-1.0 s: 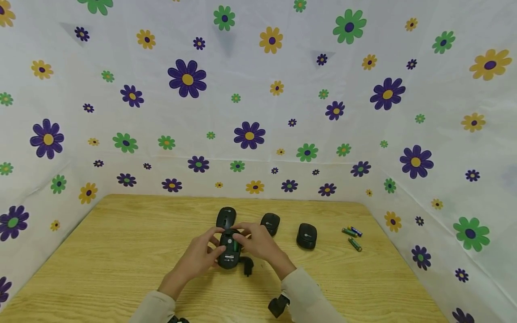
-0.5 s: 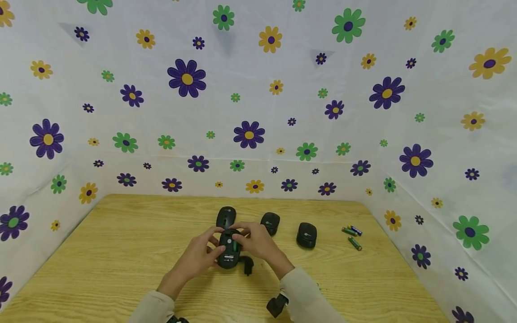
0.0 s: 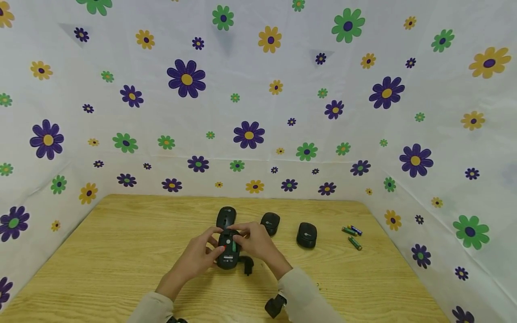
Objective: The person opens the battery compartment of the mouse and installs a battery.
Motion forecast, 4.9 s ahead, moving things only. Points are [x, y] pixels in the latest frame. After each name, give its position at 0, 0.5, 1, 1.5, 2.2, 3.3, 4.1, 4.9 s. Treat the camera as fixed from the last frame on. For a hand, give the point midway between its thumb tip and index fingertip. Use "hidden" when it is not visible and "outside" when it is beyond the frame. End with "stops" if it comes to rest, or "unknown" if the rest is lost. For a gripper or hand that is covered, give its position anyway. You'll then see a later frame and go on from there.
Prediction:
black wireless mouse: [229, 250] [226, 252] [223, 255] [218, 258] [215, 264] stops
left hand: [227, 238] [225, 240] [223, 241] [220, 245] [217, 250] [216, 247] [213, 223] [222, 210]
right hand: [233, 230] [231, 233] [228, 235] [224, 239] [222, 245] [222, 246] [231, 227] [234, 214]

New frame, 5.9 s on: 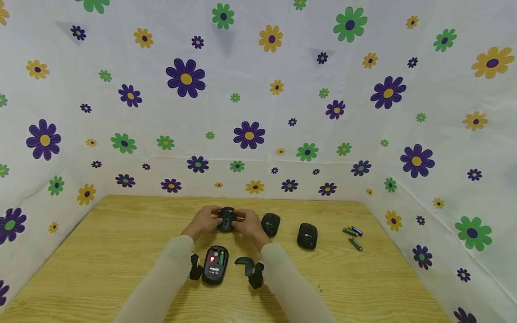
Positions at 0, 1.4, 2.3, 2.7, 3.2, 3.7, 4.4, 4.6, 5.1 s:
black wireless mouse: [226, 220] [229, 216] [234, 216] [235, 214] [231, 216] [233, 222] stops
black battery cover: hidden hidden hidden hidden [224, 212] [229, 213] [233, 213] [233, 211] [235, 209]
left hand: [225, 212] [227, 210] [231, 213] [230, 213] [229, 204] [233, 205] [232, 207] stops
right hand: [235, 215] [233, 216] [240, 210] [241, 209] [240, 227] [238, 219] [236, 217] [237, 215] [239, 213]

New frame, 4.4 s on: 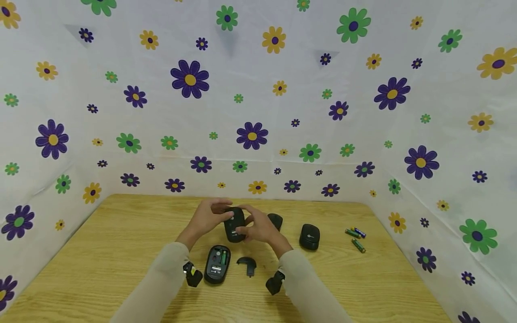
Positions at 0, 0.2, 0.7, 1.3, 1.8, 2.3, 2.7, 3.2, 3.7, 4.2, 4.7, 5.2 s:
black wireless mouse: [235, 224] [235, 222] [236, 221] [235, 223] [235, 224] [236, 225] [236, 226] [235, 226] [236, 225] [231, 227] [224, 224] [225, 225]
black battery cover: [235, 213] [235, 211] [237, 209] [237, 211] [238, 212] [238, 213] [239, 214] [238, 214] [240, 211] [246, 206] [245, 225] [246, 228]
left hand: [235, 207] [234, 206] [233, 209] [233, 212] [234, 213] [235, 214] [234, 216] [234, 215] [235, 215] [229, 215] [222, 213] [224, 214]
right hand: [238, 217] [239, 215] [242, 213] [241, 212] [241, 214] [241, 214] [240, 215] [240, 215] [241, 212] [249, 205] [248, 219] [249, 223]

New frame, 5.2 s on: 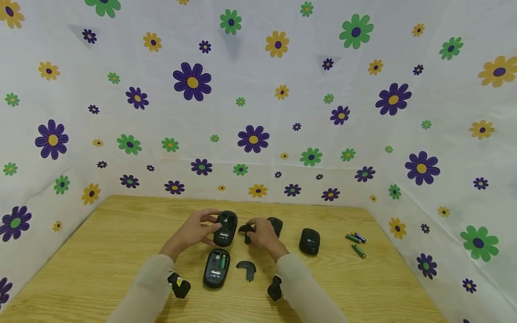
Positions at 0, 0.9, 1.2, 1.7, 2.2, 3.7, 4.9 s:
green AA battery: [359, 251] [359, 251] [359, 251] [359, 251] hidden [357, 251] [348, 237]
right hand: [249, 226] [253, 230] [255, 229] [271, 223] [314, 224] [347, 237] [342, 228]

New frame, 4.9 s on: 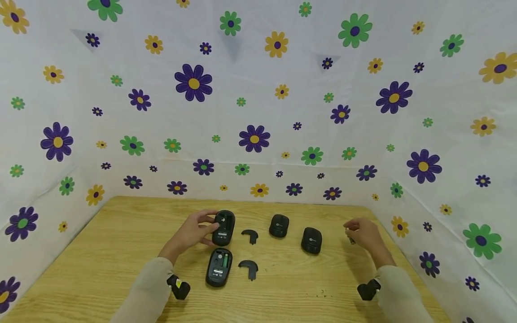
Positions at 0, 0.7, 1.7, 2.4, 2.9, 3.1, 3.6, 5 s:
black wireless mouse: [223, 228] [225, 228] [232, 228] [234, 230] stops
green AA battery: [350, 236] [309, 226] [267, 222] [253, 221] [248, 223] [246, 223] stops
left hand: [221, 216] [223, 217] [230, 217] [233, 218] stops
right hand: [344, 227] [303, 218] [265, 215] [252, 214] [248, 214] [246, 214] [244, 217] [245, 211]

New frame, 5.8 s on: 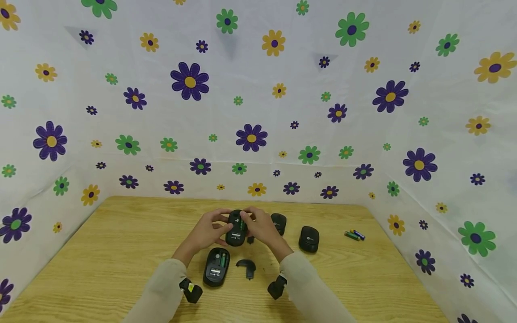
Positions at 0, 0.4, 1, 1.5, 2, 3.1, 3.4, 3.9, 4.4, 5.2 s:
black wireless mouse: [237, 228] [236, 229] [236, 230] [236, 230] [236, 231] [229, 227] [226, 228] stops
green AA battery: [242, 224] [242, 225] [242, 226] [241, 227] [241, 227] [235, 221] [231, 223] stops
left hand: [235, 216] [235, 217] [235, 217] [234, 218] [236, 219] [227, 215] [225, 217] stops
right hand: [243, 210] [242, 211] [241, 212] [242, 214] [242, 215] [237, 216] [234, 219] stops

